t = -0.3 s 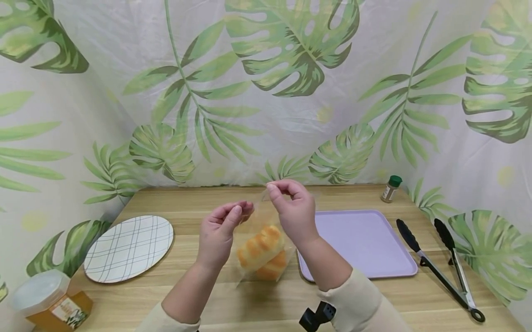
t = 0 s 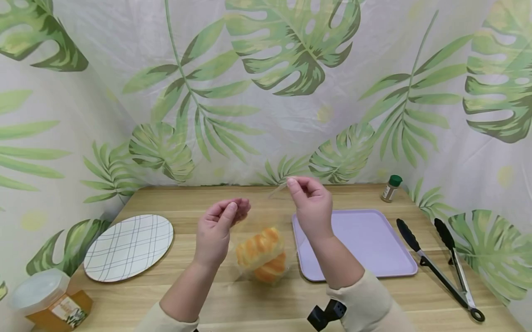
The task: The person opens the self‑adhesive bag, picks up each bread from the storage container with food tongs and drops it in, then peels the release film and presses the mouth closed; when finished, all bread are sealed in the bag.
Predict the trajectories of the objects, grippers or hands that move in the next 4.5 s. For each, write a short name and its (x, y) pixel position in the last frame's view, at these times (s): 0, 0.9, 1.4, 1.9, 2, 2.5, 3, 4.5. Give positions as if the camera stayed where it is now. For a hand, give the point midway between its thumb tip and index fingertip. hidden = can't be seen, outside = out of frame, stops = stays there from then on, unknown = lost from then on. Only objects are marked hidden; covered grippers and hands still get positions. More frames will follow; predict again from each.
thin clear release film strip: (278, 189) (319, 186) (350, 189) (363, 193) (368, 193) (374, 200) (420, 234) (336, 301)
right hand: (279, 180) (337, 175) (374, 177) (401, 182) (405, 182) (419, 187) (442, 200) (323, 292)

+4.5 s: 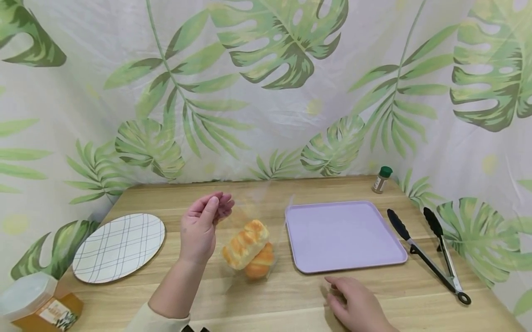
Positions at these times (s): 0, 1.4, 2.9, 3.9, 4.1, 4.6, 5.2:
thin clear release film strip: (328, 293) hidden hidden hidden hidden (345, 295) (345, 295)
left hand: (211, 194) (196, 194) (203, 204) (209, 204) (212, 200) (226, 209) (216, 209)
right hand: (315, 285) (277, 199) (291, 198) (290, 198) (289, 194) (249, 205) (258, 212)

